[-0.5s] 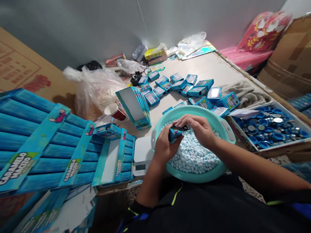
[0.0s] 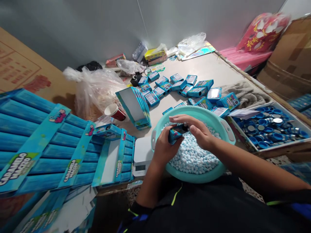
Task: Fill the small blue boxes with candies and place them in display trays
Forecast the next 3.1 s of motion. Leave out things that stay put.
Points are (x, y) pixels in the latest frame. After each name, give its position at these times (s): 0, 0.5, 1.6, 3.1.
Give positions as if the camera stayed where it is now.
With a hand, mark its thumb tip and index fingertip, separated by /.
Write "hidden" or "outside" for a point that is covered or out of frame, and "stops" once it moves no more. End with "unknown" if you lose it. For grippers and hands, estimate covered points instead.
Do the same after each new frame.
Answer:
small blue candy box: (177, 133) (173, 130) (165, 127) (182, 135)
left hand: (181, 138)/(176, 127) (178, 135)/(170, 124) (172, 130)/(162, 122) (186, 142)/(183, 130)
right hand: (190, 129)/(173, 122) (190, 117)/(177, 118) (182, 172)/(176, 147) (185, 119)/(188, 114)

